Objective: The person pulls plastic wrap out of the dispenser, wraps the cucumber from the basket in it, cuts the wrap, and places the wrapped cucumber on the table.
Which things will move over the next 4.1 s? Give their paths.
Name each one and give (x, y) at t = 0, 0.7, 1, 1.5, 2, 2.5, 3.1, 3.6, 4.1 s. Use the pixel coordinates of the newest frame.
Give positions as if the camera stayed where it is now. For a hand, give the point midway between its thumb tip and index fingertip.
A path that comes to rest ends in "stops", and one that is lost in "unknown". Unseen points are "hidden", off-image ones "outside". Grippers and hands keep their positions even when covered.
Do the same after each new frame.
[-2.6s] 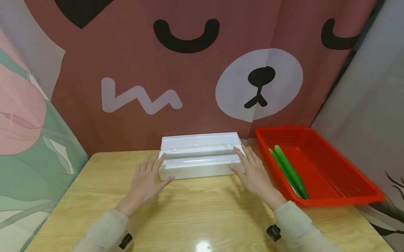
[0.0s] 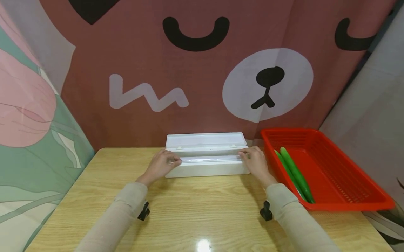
clear plastic wrap: (209, 159) (208, 156) (208, 155) (208, 154) (208, 153) (208, 152) (208, 151) stops
left hand: (183, 161) (180, 156) (180, 153) (179, 149) (179, 147) (178, 145) (177, 142) (177, 141) (177, 138)
right hand: (240, 153) (241, 151) (241, 148) (241, 146) (241, 144) (241, 142) (242, 139) (242, 136) (243, 134)

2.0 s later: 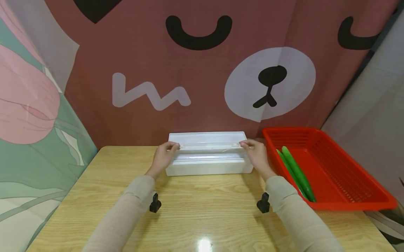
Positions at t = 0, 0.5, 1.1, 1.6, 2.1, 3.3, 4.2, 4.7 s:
clear plastic wrap: (210, 151) (210, 151) (210, 149) (210, 148) (210, 147) (210, 144) (210, 141) (210, 140)
left hand: (181, 145) (180, 144) (179, 141) (179, 139) (179, 137) (177, 130) (177, 125) (176, 122)
right hand: (243, 143) (243, 141) (244, 138) (244, 135) (245, 133) (245, 127) (247, 121) (247, 119)

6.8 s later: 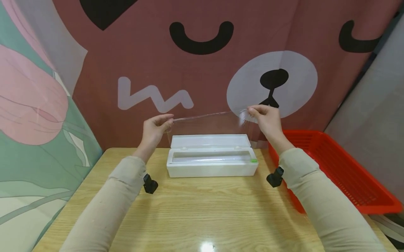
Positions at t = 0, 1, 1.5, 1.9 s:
left hand: (174, 117) (173, 108) (170, 105) (170, 102)
right hand: (250, 108) (253, 102) (254, 99) (256, 98)

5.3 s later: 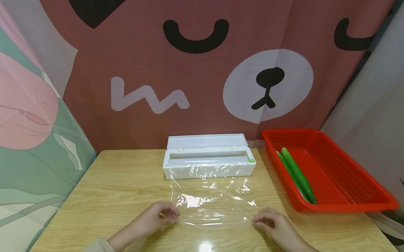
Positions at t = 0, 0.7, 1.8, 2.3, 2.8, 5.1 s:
left hand: (178, 221) (177, 227) (175, 191) (169, 189) (171, 192) (172, 192)
right hand: (255, 224) (259, 229) (266, 198) (278, 164) (284, 142) (294, 159)

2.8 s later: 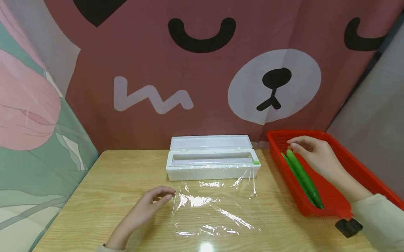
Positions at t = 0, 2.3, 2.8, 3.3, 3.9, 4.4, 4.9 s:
large green cucumber: (306, 178) (303, 175) (307, 167) (310, 159) (307, 147) (288, 159) (260, 184)
right hand: (292, 145) (300, 161) unknown

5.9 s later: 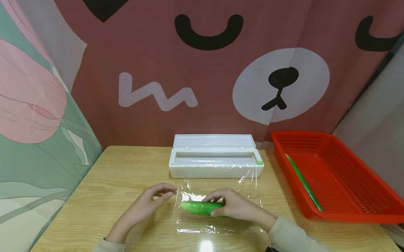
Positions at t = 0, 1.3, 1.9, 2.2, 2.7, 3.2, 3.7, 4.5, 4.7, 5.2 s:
clear plastic wrap: (218, 200) (218, 200) (218, 200) (218, 200) (218, 201) (219, 200) (219, 195) (218, 193) stops
left hand: (176, 192) (184, 200) (179, 229) (180, 234) (180, 236) (181, 231) (182, 216) (184, 201) (185, 201) (186, 206)
right hand: (207, 210) (211, 206) (247, 214) (260, 224) (264, 235) (264, 230) (263, 212) (258, 204) (258, 203) (253, 207)

